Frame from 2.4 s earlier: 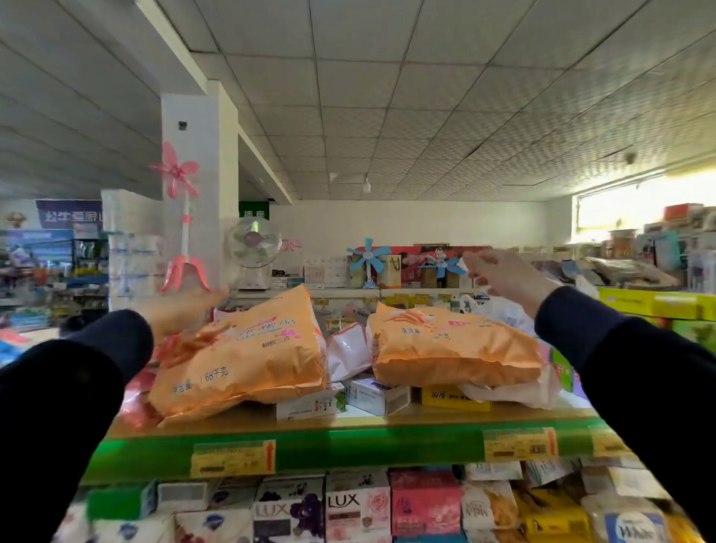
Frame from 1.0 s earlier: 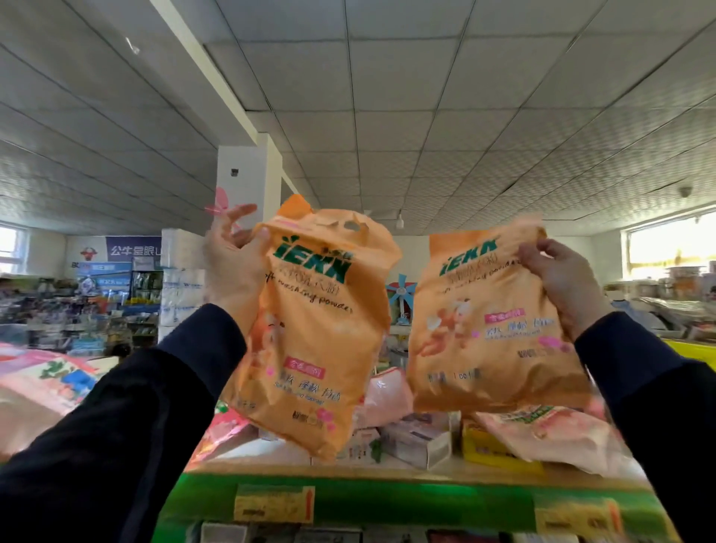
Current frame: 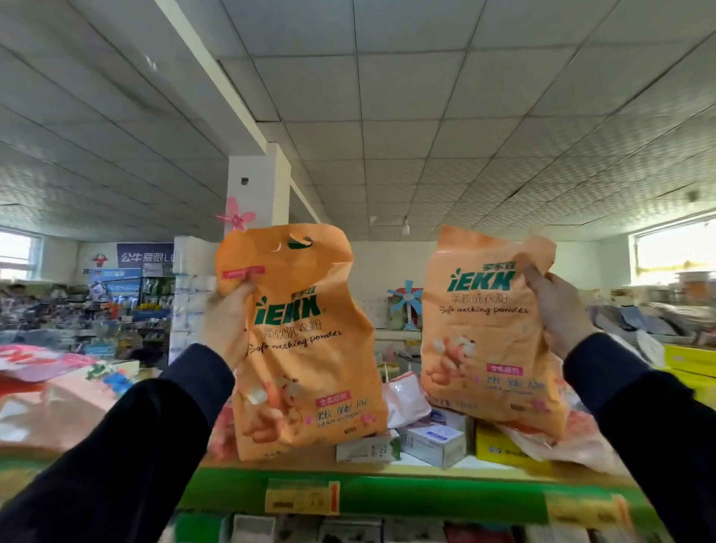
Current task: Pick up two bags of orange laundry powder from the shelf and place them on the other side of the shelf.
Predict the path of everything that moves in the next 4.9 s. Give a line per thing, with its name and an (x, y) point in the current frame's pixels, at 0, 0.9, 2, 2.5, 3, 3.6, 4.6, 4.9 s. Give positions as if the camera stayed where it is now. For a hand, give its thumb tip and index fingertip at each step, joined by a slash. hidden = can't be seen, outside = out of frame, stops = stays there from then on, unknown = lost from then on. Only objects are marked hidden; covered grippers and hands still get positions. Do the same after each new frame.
orange iEKK washing powder bag: (490, 330) (490, 324) (172, 403) hidden hidden hidden hidden hidden
left hand: (260, 270)/(265, 270) (277, 346)/(274, 355) unknown
right hand: (519, 255)/(516, 276) (504, 318)/(513, 338) (240, 365)/(215, 375) unknown

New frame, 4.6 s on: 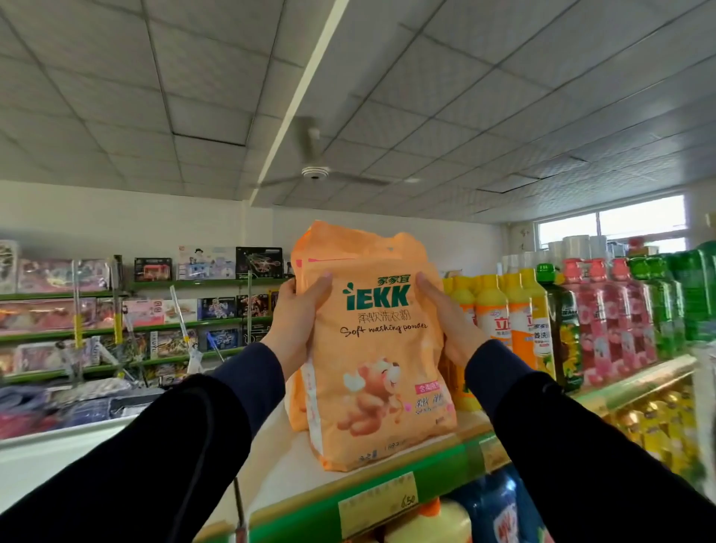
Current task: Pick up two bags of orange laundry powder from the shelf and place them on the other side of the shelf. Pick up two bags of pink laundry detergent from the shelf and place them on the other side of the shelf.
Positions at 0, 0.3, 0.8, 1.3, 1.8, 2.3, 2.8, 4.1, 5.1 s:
orange iEKK washing powder bag: (375, 353) (376, 353) (375, 353) (379, 349) (377, 348) (372, 336) (372, 336) hidden hidden
left hand: (328, 276)/(315, 279) (307, 269)/(321, 280) (363, 389)/(317, 322) (354, 372)/(298, 321) (355, 361)/(308, 321) (375, 344)/(322, 285) (428, 445)/(415, 364) unknown
right hand: (414, 275)/(399, 286) (414, 271)/(395, 282) (419, 307)/(395, 319) (430, 307)/(405, 321) (426, 317)/(415, 321) (445, 321)/(465, 299) (593, 493)/(615, 421) unknown

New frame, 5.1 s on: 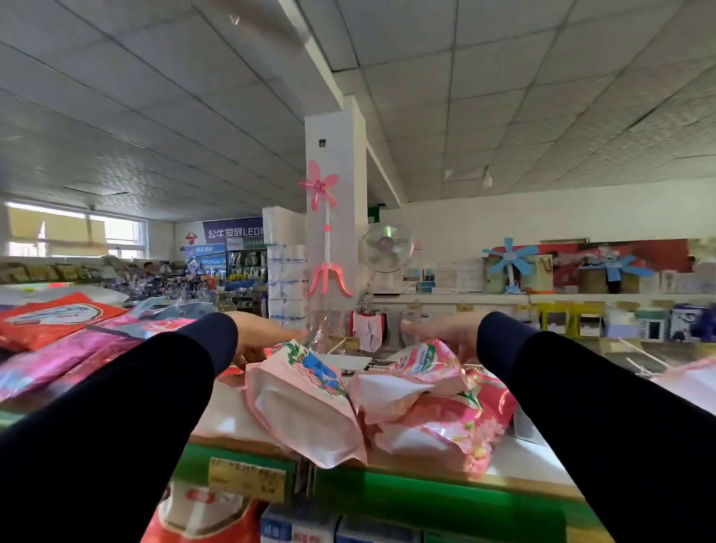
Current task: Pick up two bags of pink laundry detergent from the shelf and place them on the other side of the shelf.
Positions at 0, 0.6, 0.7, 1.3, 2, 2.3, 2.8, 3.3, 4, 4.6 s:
pale pink floral detergent pouch: (304, 401) (304, 401) (304, 404) (302, 384) (307, 366) (308, 380) (310, 388) (319, 346) (332, 326) (330, 334)
pink and white detergent pouch with yellow top: (408, 378) (408, 378) (408, 378) (412, 379) (406, 377) (402, 369) (410, 378) (391, 345) (429, 323) (426, 326)
left hand: (312, 333)/(285, 355) (316, 352)/(313, 363) (305, 357)/(306, 362) (303, 332)/(293, 306) (299, 322)/(286, 303) (304, 323)/(307, 344) (328, 332)/(324, 360) (304, 330)/(309, 311) (321, 278)/(315, 287) (325, 326)/(321, 324)
right hand: (396, 325)/(414, 338) (388, 352)/(408, 346) (394, 363)/(405, 361) (414, 344)/(423, 361) (429, 353)/(418, 347) (431, 329)/(427, 323) (429, 337)/(428, 345) (409, 301)/(396, 273) (419, 262)/(417, 260) (405, 309)/(404, 320)

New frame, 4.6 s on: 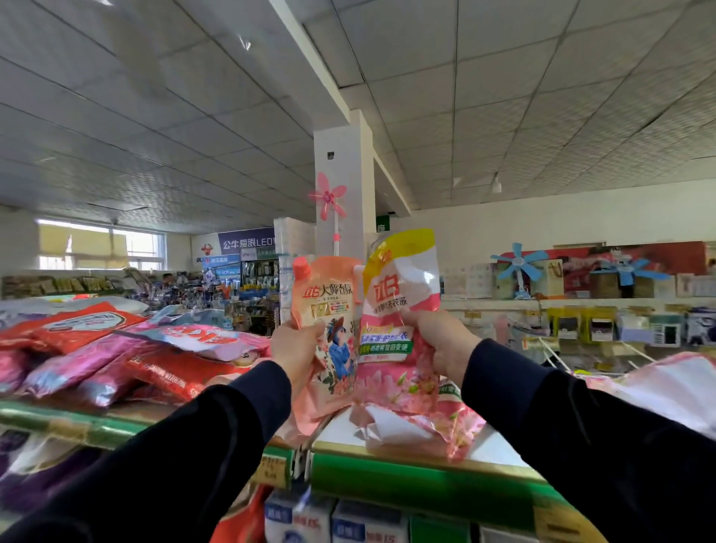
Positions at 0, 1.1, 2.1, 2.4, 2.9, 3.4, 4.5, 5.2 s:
pink and white detergent pouch with yellow top: (399, 325) outside hidden hidden hidden hidden hidden hidden
right hand: (397, 313)/(396, 323) outside unknown

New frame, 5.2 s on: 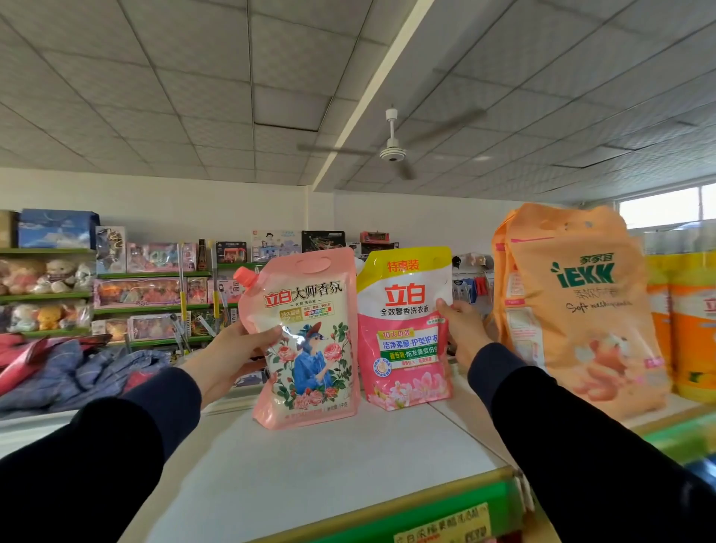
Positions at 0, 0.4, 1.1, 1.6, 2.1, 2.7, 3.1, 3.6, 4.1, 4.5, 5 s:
pale pink floral detergent pouch: (304, 338) (300, 339) (290, 340) (289, 339) (290, 339) (282, 332) (282, 332) (282, 332) hidden hidden hidden
left hand: (282, 330)/(280, 323) (270, 331)/(268, 327) (272, 332)/(261, 321) (275, 335)/(240, 326) (273, 331)/(203, 311) (378, 336)/(349, 294) (399, 343)/(373, 304) (516, 408)/(477, 351) unknown
right hand: (437, 302)/(440, 306) (445, 307)/(445, 306) (442, 302)/(443, 304) (438, 308)/(447, 308) (434, 313)/(441, 313) (435, 314)/(451, 315) (437, 318)/(464, 312) (607, 401)/(622, 373) unknown

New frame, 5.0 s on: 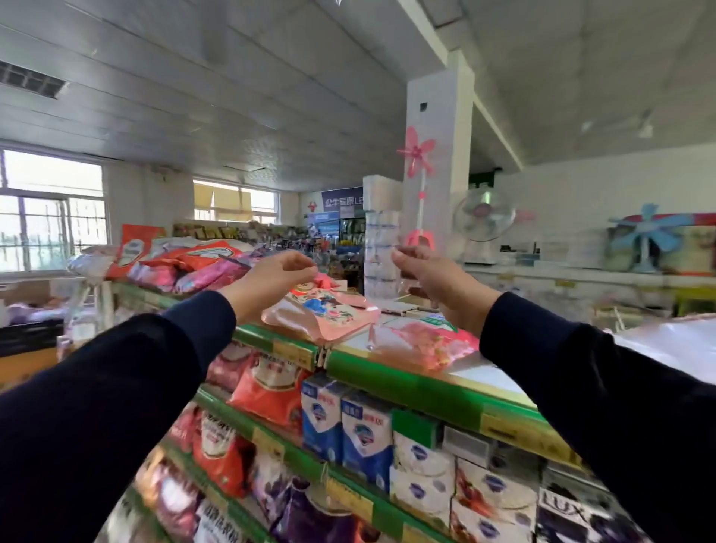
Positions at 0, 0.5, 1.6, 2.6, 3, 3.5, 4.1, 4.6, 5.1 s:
pale pink floral detergent pouch: (322, 312) (322, 312) (322, 312) (313, 252) (301, 263) (300, 263) (290, 254) (80, 261) hidden
pink and white detergent pouch with yellow top: (431, 341) (431, 341) (431, 341) (391, 258) (382, 271) (393, 278) (379, 256) (238, 248) outside
left hand: (318, 271)/(319, 266) (340, 291)/(327, 289) (344, 289)/(340, 287) (331, 221)/(331, 219) (309, 228)/(314, 234) (320, 269)/(325, 271) (307, 253)/(303, 250) (89, 243)/(82, 253) unknown
right hand: (392, 254)/(392, 253) (429, 258)/(428, 270) (450, 295)/(471, 323) (410, 183)/(408, 183) (409, 197)/(411, 197) (414, 270)/(424, 280) (405, 248)/(407, 256) (263, 240)/(262, 249) outside

